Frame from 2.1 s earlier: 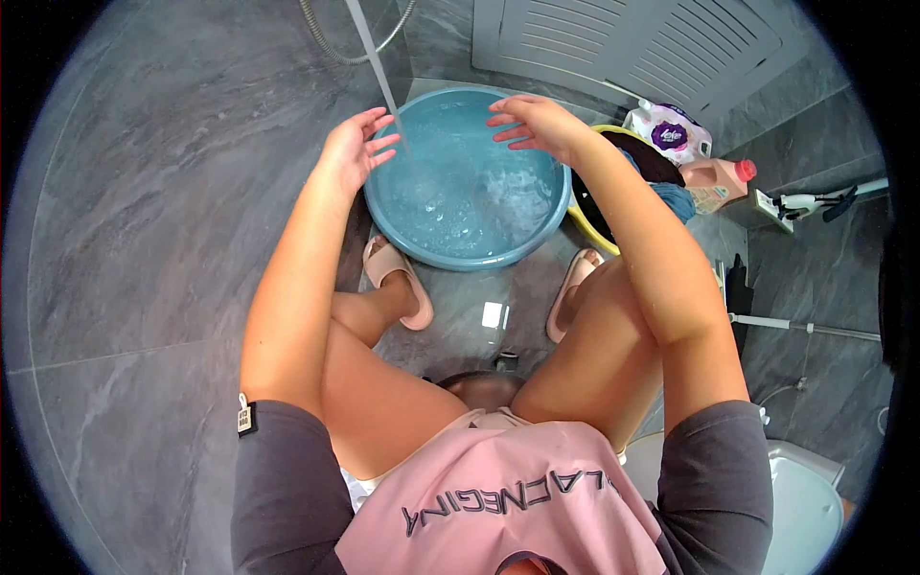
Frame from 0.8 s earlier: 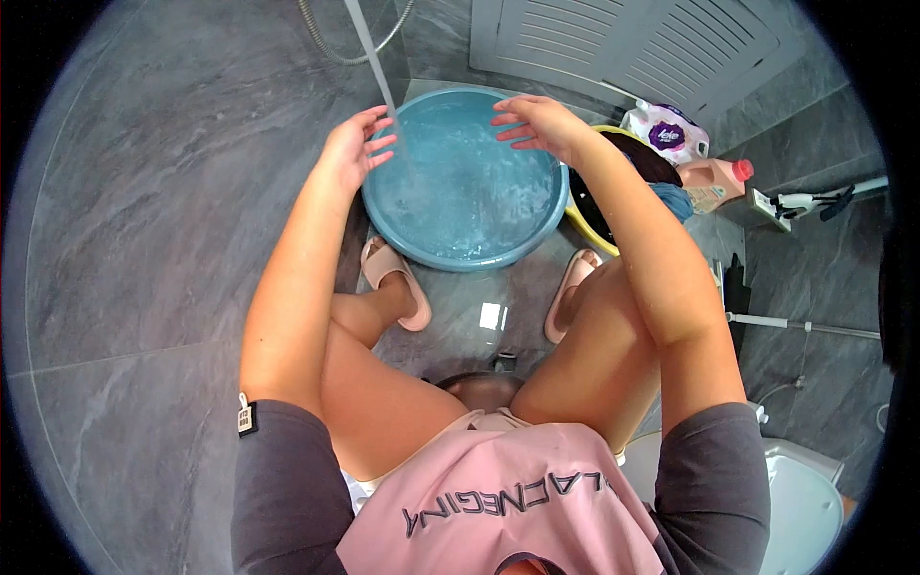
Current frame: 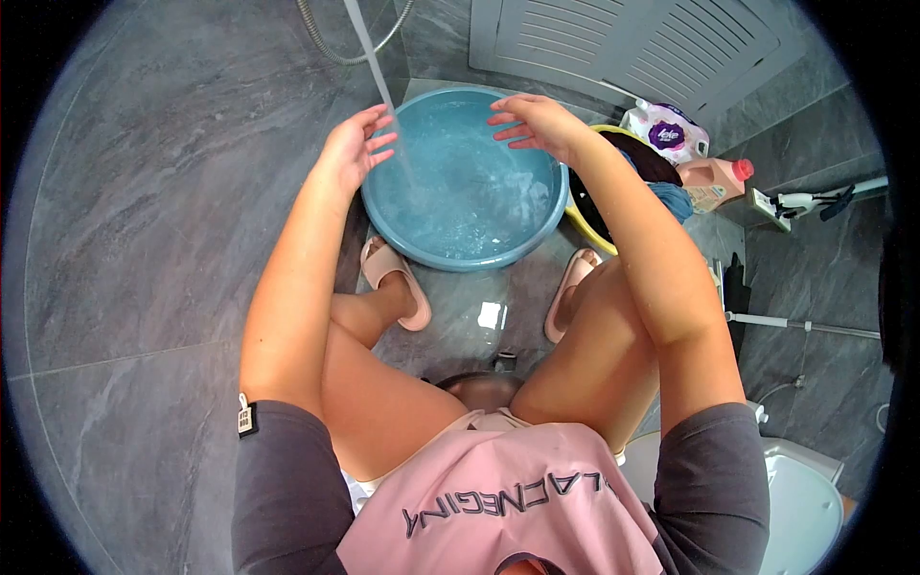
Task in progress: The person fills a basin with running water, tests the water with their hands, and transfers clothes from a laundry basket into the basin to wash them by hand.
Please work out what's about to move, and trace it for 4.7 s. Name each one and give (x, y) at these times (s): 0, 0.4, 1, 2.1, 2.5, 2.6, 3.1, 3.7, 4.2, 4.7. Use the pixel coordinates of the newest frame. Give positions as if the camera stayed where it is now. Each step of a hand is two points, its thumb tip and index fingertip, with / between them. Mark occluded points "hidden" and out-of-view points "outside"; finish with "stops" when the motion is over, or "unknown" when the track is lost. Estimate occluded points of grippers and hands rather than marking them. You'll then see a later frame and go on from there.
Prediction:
right hand: (499, 104)/(492, 108) (500, 103)/(493, 107) (503, 104)/(497, 108) (506, 105)/(500, 109) (506, 104)/(500, 108) (506, 104)/(500, 108) (506, 104)/(500, 107) (506, 104)/(499, 107) (450, 103)/(446, 105) (386, 112)/(381, 113)

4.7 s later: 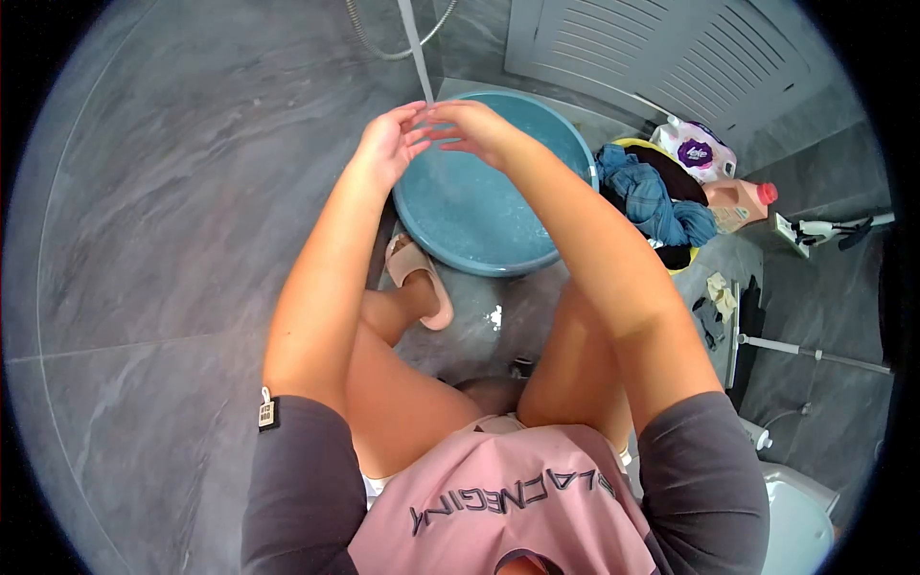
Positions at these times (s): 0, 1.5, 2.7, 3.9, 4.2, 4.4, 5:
left hand: (411, 107)/(426, 104) (415, 106)/(432, 103) (420, 153)/(419, 150) (512, 258)/(506, 257) (555, 194)/(553, 184) (498, 204)/(495, 199) (505, 259)/(504, 257)
right hand: (429, 112)/(423, 112) (438, 104)/(428, 105) (600, 119)/(587, 120) (643, 157)/(627, 158) (623, 161)/(608, 164) (593, 169)/(589, 168) (459, 209)/(459, 206)

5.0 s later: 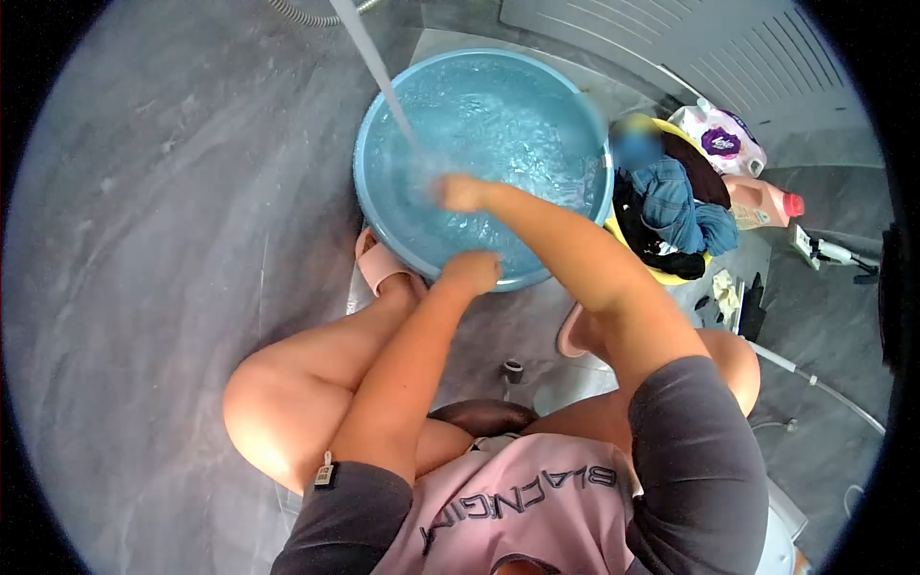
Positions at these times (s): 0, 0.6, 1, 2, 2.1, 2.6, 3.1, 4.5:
left hand: (495, 270)/(494, 263) (491, 269)/(487, 265) (490, 268)/(486, 266) (453, 184)/(450, 146) (416, 62)/(416, 19) unknown
right hand: (440, 207)/(440, 200) (463, 164)/(460, 147) (471, 238)/(466, 232) (412, 131)/(423, 64) outside unknown

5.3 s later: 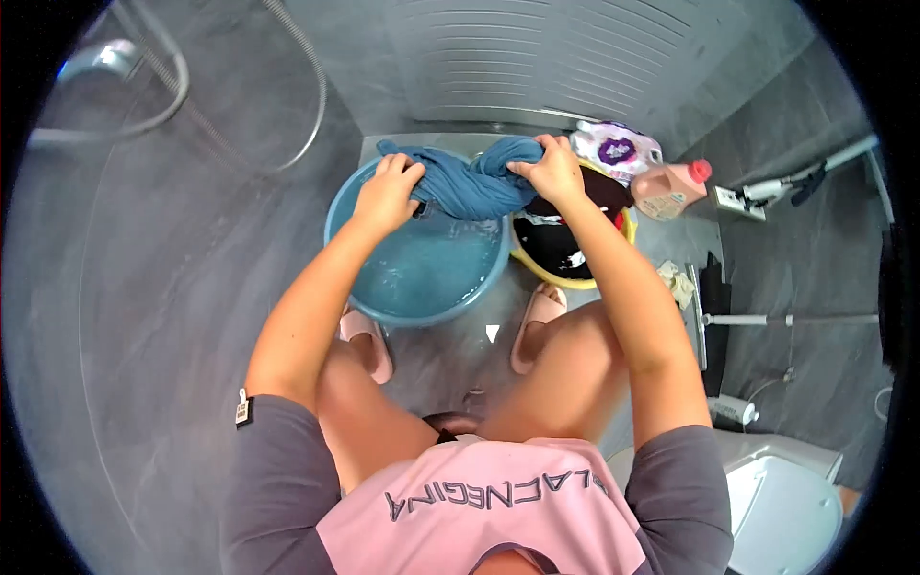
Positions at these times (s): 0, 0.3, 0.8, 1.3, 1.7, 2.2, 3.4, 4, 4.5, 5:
blue denim garment: (464, 184) (409, 229) (395, 246) (410, 250) (415, 242) (414, 243) (413, 252) (416, 252) (430, 239) (408, 263)
dark maroon garment: (599, 190) (599, 190) (599, 190) (599, 190) (599, 190) (599, 190) (599, 190) (599, 190) (567, 191) (570, 194)
left hand: (413, 202)/(422, 174) (364, 239)/(376, 218) (367, 266)/(383, 249) (383, 261)/(404, 231) (396, 265)/(395, 262) (413, 262)/(408, 231) (400, 273)/(407, 240) (392, 261)/(399, 240) (433, 224)/(431, 217) (521, 181)/(499, 161)
right hand: (514, 168)/(538, 142) (459, 205)/(491, 192) (449, 211)/(457, 196) (453, 237)/(433, 210) (451, 201)/(463, 190) (444, 217)/(432, 196) (456, 246)/(435, 213) (453, 238)/(446, 223) (556, 194)/(578, 170) (577, 206)/(596, 185)

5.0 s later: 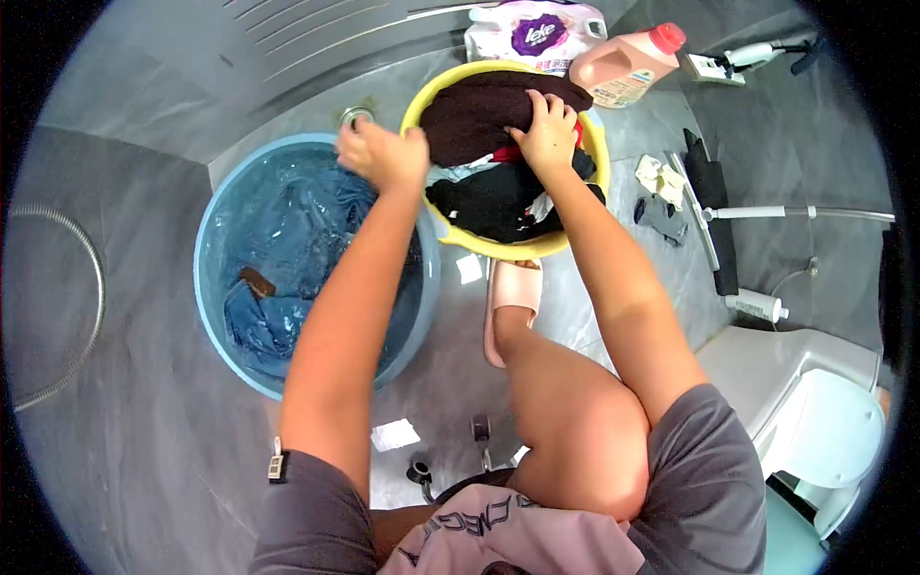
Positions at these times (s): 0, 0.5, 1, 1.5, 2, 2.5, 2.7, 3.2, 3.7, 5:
dark maroon garment: (492, 112) (475, 117) (332, 208) (280, 287) (297, 292) (308, 285) (311, 287) (319, 287) (321, 278) (334, 306)
left hand: (411, 132)/(365, 117) (461, 139)/(440, 87) (267, 242)/(270, 218) (191, 302)/(198, 280) (221, 316)/(194, 298) (278, 352)/(275, 345) (302, 366)/(297, 359) (307, 331)/(288, 287) (297, 311)/(280, 272) (396, 245)/(380, 198)
right hand: (514, 132)/(533, 93) (464, 145)/(478, 97) (391, 208)/(394, 147) (293, 253)/(305, 246) (339, 258)/(337, 238) (344, 225)/(358, 216) (343, 219)/(352, 203) (355, 291)/(310, 262) (380, 271)/(340, 250) (455, 194)/(473, 184)

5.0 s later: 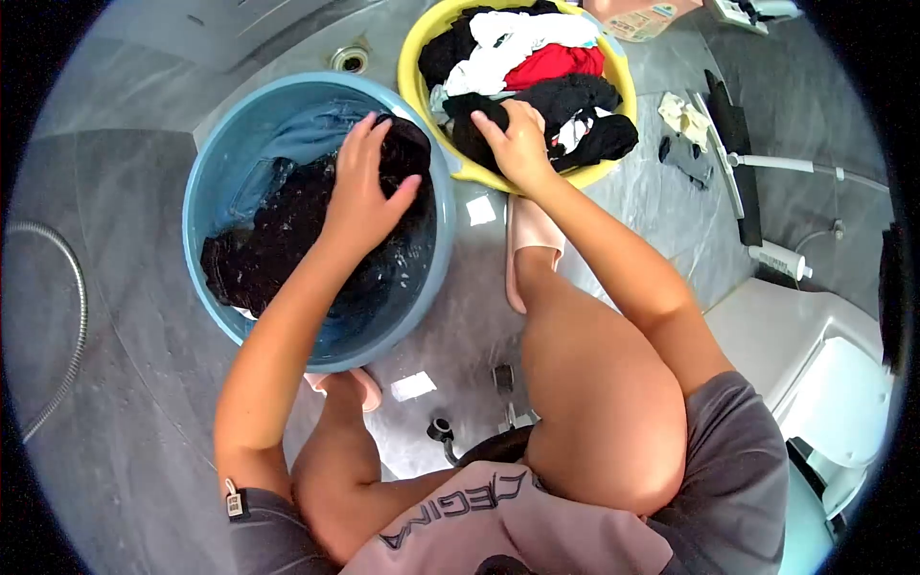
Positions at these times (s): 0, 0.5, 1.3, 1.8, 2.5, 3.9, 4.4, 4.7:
black garment with white and red print: (549, 124) (479, 131) (366, 177) (259, 242) (277, 240) (280, 212) stops
plain black garment: hidden hidden (534, 91) (534, 91) (534, 91) (490, 106) (503, 112) (463, 103)
left hand: (405, 179)/(383, 126) (448, 154)/(415, 107) (253, 202)/(247, 183) (220, 273)/(199, 275) (292, 256)/(274, 224) (448, 127)/(435, 61) (462, 148)/(448, 109) (385, 141)/(358, 103)
right hand: (470, 120)/(490, 110) (511, 93)/(539, 72) (457, 131)/(488, 111) (315, 140)/(327, 122) (352, 195)/(323, 188) (517, 120)/(558, 69) (535, 127)/(556, 95) (514, 109)/(538, 76)

